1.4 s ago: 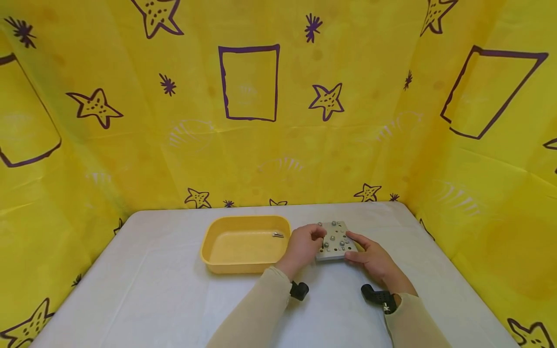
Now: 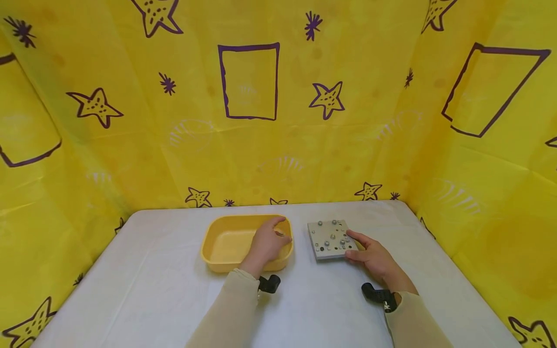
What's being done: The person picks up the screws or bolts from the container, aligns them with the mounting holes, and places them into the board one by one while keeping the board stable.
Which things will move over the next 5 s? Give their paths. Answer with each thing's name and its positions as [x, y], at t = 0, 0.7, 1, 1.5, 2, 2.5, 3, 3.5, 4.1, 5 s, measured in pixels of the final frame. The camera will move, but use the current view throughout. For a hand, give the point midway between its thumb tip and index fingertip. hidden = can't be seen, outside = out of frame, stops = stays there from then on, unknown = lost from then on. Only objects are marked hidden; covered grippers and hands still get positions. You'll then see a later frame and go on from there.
small silver bolt: [278, 236] [278, 236] [282, 240] [281, 236] [280, 232] [285, 227] [297, 223] [312, 228] [319, 232] hidden
left hand: [286, 231] [281, 239] [282, 245] [278, 249] [280, 235] [285, 227] [297, 223] [311, 228] [320, 232] [336, 241]

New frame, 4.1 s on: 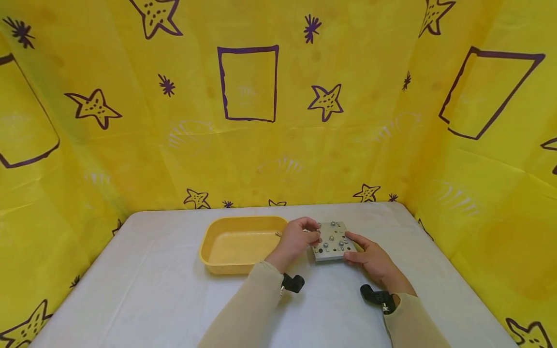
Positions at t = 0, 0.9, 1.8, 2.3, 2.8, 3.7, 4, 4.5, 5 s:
small silver bolt: [278, 234] [278, 234] [278, 234] [278, 234] [278, 234] hidden hidden [276, 233] [300, 222]
left hand: [319, 233] [334, 243] [335, 241] [289, 218] [279, 236] [278, 247] [275, 247] [278, 236] [303, 224]

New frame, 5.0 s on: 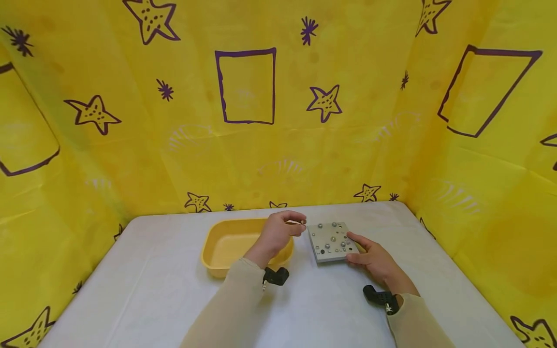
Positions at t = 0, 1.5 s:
left hand: [304, 225] [350, 243]

